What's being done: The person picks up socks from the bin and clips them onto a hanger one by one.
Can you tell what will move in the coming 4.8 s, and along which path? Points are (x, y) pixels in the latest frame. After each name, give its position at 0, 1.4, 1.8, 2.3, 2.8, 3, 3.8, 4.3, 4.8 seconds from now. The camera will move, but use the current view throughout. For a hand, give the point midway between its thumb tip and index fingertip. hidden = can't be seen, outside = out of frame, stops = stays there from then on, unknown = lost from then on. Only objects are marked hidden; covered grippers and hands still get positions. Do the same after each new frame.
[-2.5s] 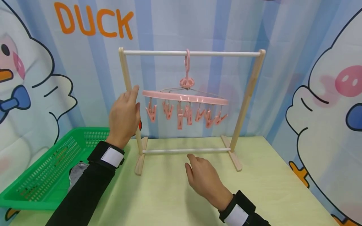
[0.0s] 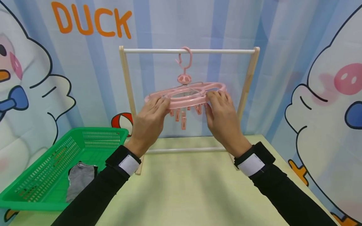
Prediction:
left hand: (171, 105) (171, 108) (170, 107) (169, 108) (148, 105) (120, 112) unknown
right hand: (204, 101) (192, 119) (184, 117) (185, 120) (185, 121) (186, 122) stops

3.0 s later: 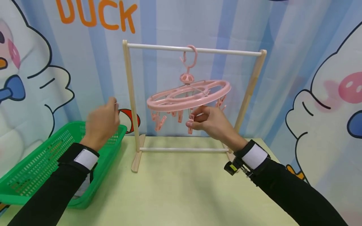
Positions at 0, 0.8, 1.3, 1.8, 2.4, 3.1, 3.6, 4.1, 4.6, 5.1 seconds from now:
gray sock: (83, 186) (83, 186) (81, 182) (79, 180) (80, 178) (78, 175) (97, 154) (135, 145) (174, 160) (184, 158)

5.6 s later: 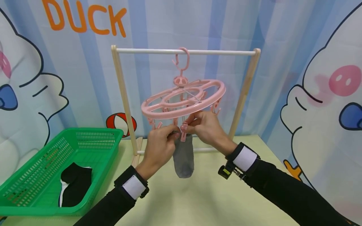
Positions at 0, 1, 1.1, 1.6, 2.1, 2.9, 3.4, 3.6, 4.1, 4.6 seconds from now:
gray sock: (183, 156) (182, 154) (182, 154) (184, 154) (187, 153) (161, 149) stops
left hand: (179, 132) (174, 125) (173, 121) (177, 114) (177, 116) (166, 114) (155, 113) stops
right hand: (184, 126) (181, 126) (180, 127) (179, 126) (182, 127) (186, 139) (194, 140) (193, 129) (188, 120) (185, 123)

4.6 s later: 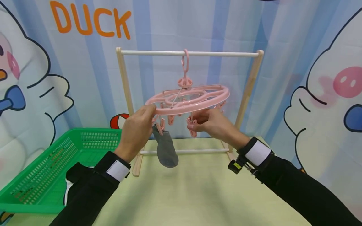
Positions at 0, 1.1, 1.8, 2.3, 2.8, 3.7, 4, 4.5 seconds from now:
black sock: (79, 178) (79, 178) (79, 178) (79, 178) (87, 184) (99, 174) (105, 163) (127, 136)
left hand: (157, 114) (157, 114) (140, 112) unknown

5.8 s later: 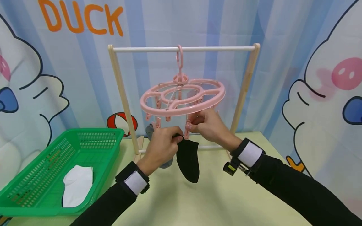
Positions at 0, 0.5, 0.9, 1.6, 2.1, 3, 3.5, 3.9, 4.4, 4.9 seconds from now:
black sock: (188, 159) (187, 153) (184, 155) (184, 153) (185, 154) (175, 154) (167, 153) stops
left hand: (181, 135) (181, 130) (180, 130) (173, 112) (175, 114) (169, 114) (162, 113) stops
right hand: (186, 124) (187, 126) (185, 126) (183, 126) (182, 127) (180, 127) (184, 120) (185, 111) (180, 113) (182, 113)

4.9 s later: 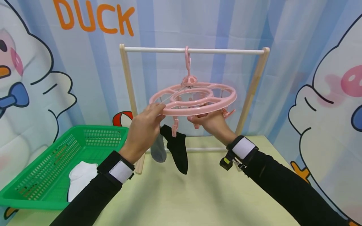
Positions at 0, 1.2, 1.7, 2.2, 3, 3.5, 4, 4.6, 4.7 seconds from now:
white sock: (82, 179) (82, 179) (82, 179) (90, 181) (95, 172) (119, 144) (150, 161) (197, 160) (198, 158)
left hand: (167, 112) (130, 115) unknown

